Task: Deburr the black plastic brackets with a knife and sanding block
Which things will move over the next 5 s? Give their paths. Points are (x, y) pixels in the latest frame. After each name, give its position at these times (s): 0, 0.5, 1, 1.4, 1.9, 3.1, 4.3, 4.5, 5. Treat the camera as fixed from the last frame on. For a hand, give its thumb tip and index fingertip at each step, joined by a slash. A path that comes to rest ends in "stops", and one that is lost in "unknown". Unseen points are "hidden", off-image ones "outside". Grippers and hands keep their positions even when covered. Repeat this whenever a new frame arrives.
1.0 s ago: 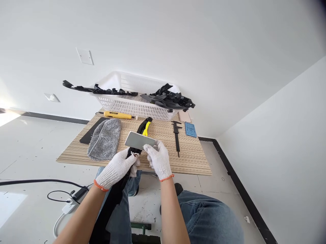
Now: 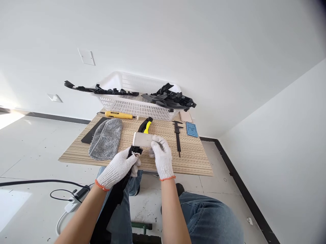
grey and white sanding block: (146, 140) (145, 139) (153, 137) (138, 139) (140, 140) (147, 139) (144, 138) (148, 137) (146, 140)
right hand: (153, 141)/(153, 139) (152, 143)/(151, 138) (155, 142)/(154, 138) (151, 143)/(149, 139) (152, 142)/(149, 139) (152, 146)/(151, 140) (151, 138)/(152, 135) (155, 138)/(156, 133) (144, 146)/(150, 134)

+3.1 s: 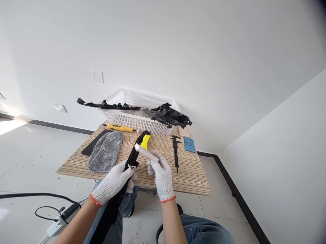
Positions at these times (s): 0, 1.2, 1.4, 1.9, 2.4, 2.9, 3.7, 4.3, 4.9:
right hand: (151, 161)/(151, 154) (150, 152)/(151, 150) (154, 153)/(156, 148) (144, 161)/(150, 149) (148, 154)/(149, 157) (148, 155)/(148, 159) (154, 153)/(155, 164) (155, 153)/(154, 161) (156, 153)/(156, 161)

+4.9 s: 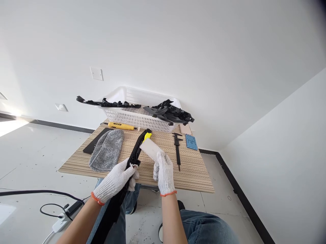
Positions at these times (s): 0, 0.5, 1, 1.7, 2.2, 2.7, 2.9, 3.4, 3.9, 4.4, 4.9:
long black plastic bracket: (121, 191) (121, 191) (121, 191) (120, 194) (117, 196) (112, 189) (118, 182) (120, 180) (120, 170) (132, 148) (127, 147)
grey and white sanding block: (152, 150) (151, 150) (150, 150) (143, 154) (145, 152) (146, 151) (134, 163) (126, 168) (128, 167) (141, 138) (144, 138)
left hand: (140, 164)/(135, 174) (140, 163)/(136, 173) (140, 164)/(135, 173) (137, 180)/(133, 185) (116, 222)/(123, 218) (107, 216)/(117, 207) (119, 200)/(123, 198) (124, 191)/(127, 194) (122, 200)/(124, 202) (133, 162)/(130, 166) (132, 154)/(128, 159)
right hand: (157, 150)/(157, 158) (158, 152)/(156, 157) (158, 155)/(155, 147) (149, 155)/(149, 151) unknown

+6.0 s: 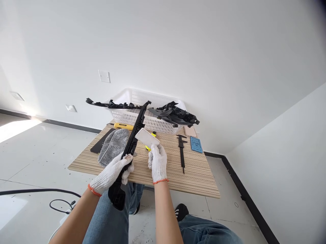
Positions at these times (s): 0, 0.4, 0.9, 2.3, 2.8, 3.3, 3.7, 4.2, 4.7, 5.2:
long black plastic bracket: (130, 147) (129, 148) (128, 148) (132, 150) (132, 151) (130, 149) (128, 147) (118, 123) (142, 132) (144, 131)
grey and white sanding block: (147, 138) (143, 142) hidden (143, 140) (145, 139) (167, 142) stops
left hand: (136, 155)/(135, 157) (124, 148)/(134, 154) (127, 149)/(133, 155) (132, 150)/(135, 160) (133, 150)/(136, 160) (126, 149)/(134, 156) (126, 149)/(133, 154) (132, 157)/(125, 142) (110, 122)/(112, 120) (119, 129)/(118, 126)

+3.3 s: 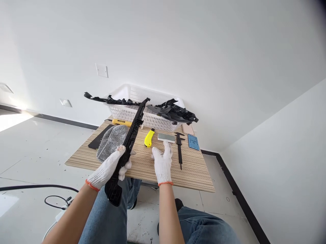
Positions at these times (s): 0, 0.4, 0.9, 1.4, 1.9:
long black plastic bracket: (128, 144) (126, 143) (117, 119) (141, 128) (143, 127)
left hand: (125, 145)/(133, 152) (125, 144)/(131, 150) (131, 153)/(124, 138) (107, 117)/(109, 116) (116, 124)/(116, 122)
right hand: (154, 148)/(164, 140) (143, 150)/(138, 151) (122, 183)/(133, 156) (144, 157)/(143, 156) (146, 156)/(146, 156)

